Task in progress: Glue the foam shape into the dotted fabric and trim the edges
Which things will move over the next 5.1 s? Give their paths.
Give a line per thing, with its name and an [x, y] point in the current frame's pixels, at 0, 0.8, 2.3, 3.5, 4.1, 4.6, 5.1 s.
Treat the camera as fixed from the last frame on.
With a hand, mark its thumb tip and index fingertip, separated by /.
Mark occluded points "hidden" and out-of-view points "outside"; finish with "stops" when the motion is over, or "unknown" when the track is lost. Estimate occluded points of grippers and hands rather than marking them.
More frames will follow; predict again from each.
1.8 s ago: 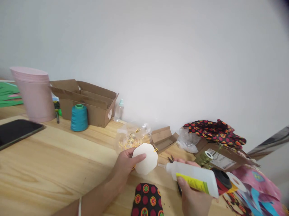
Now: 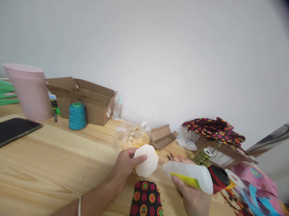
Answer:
white foam shape with yellow loops: [146, 161] [147, 164] [147, 166] [147, 171] [142, 163] [140, 156] [140, 153]
glue bottle with yellow label: [189, 176] [188, 175] [190, 174] [189, 177] [199, 169] [196, 163] [196, 163]
left hand: [148, 155]/[148, 152] [150, 158]/[149, 156] [150, 160]/[151, 154] [151, 166]/[151, 158] [146, 154]/[146, 149] [141, 151]/[140, 146] [142, 149]/[140, 144]
right hand: [173, 173]/[180, 162] [173, 173]/[179, 161] [176, 173]/[181, 162] [173, 176]/[180, 161] [187, 167]/[198, 151] [198, 162]/[194, 154] [198, 160]/[193, 154]

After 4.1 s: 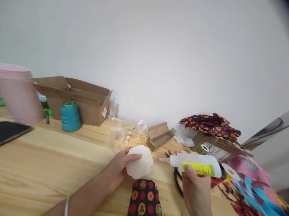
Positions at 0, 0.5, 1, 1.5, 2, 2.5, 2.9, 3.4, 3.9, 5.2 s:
white foam shape with yellow loops: [140, 162] [137, 155] [137, 152] [142, 158] [142, 159] [143, 161] [143, 160] [143, 161] [143, 162] [146, 168]
glue bottle with yellow label: [196, 165] [193, 160] [193, 160] [186, 173] [183, 175] [183, 174] [182, 172] [184, 170] [186, 169] [189, 170]
left hand: [143, 153]/[143, 148] [138, 151]/[137, 145] [139, 149]/[137, 143] [147, 155]/[145, 150] [147, 156]/[147, 152] [148, 158]/[148, 154] [147, 157]/[147, 153] [146, 158]/[146, 154] [146, 159]/[147, 153] [150, 166]/[152, 158]
right hand: [184, 164]/[195, 148] [195, 159]/[191, 150] [195, 157]/[190, 151] [172, 172]/[181, 155] [167, 176]/[176, 161] [167, 174]/[175, 160] [168, 173]/[176, 161] [170, 171]/[176, 156] [171, 168]/[176, 157] [175, 168]/[180, 154]

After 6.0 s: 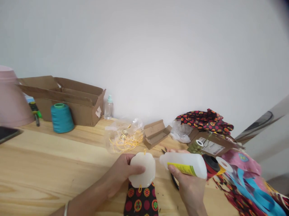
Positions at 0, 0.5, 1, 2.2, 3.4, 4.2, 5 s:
white foam shape with yellow loops: [142, 170] [143, 171] [139, 161] [145, 172] [144, 172] [138, 158] [135, 153]
glue bottle with yellow label: [184, 164] [183, 166] [184, 164] [180, 170] [175, 173] [170, 168] [162, 158]
left hand: [147, 168]/[149, 164] [148, 170]/[150, 164] [142, 158]/[145, 152] [149, 172]/[153, 166] [151, 170]/[152, 170] [141, 155]/[142, 148] [137, 150]/[138, 144]
right hand: [170, 163]/[176, 149] [169, 164]/[177, 151] [170, 164]/[175, 152] [163, 167]/[175, 155] [159, 169]/[170, 157] [167, 164]/[166, 155] [163, 157]/[159, 155]

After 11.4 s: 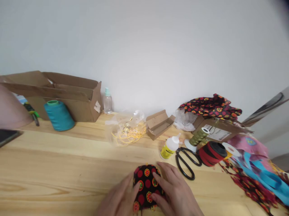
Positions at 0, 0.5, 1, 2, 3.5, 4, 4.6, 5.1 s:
black dotted fabric piece: [146, 187] [148, 186] [147, 193] [157, 167] [161, 166] [157, 167] [154, 167] [152, 162]
right hand: [154, 193]/[152, 174] [153, 193]/[157, 166] [156, 203]/[156, 173] [163, 164]/[163, 159] [165, 160]/[164, 159] [163, 161]/[162, 163] [169, 151]/[160, 162] [160, 160]/[158, 170]

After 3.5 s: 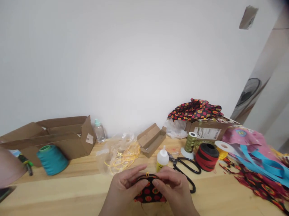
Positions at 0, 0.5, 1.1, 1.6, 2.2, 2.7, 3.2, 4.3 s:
black dotted fabric piece: [149, 188] [147, 191] [145, 191] [142, 186] [146, 193] [147, 181] [145, 179] [143, 188]
left hand: [148, 180]/[146, 165] [147, 180]/[142, 164] [142, 172]/[139, 160] [142, 172]/[143, 162] [148, 178]/[149, 170] [144, 177]/[149, 179] [144, 183]/[147, 182] [144, 184]/[149, 174]
right hand: [154, 181]/[151, 180] [152, 182]/[151, 185] [156, 170]/[150, 184] [149, 182]/[150, 194] [150, 180]/[156, 194] [148, 182]/[147, 179] [147, 185]/[147, 187] [148, 186]/[156, 199]

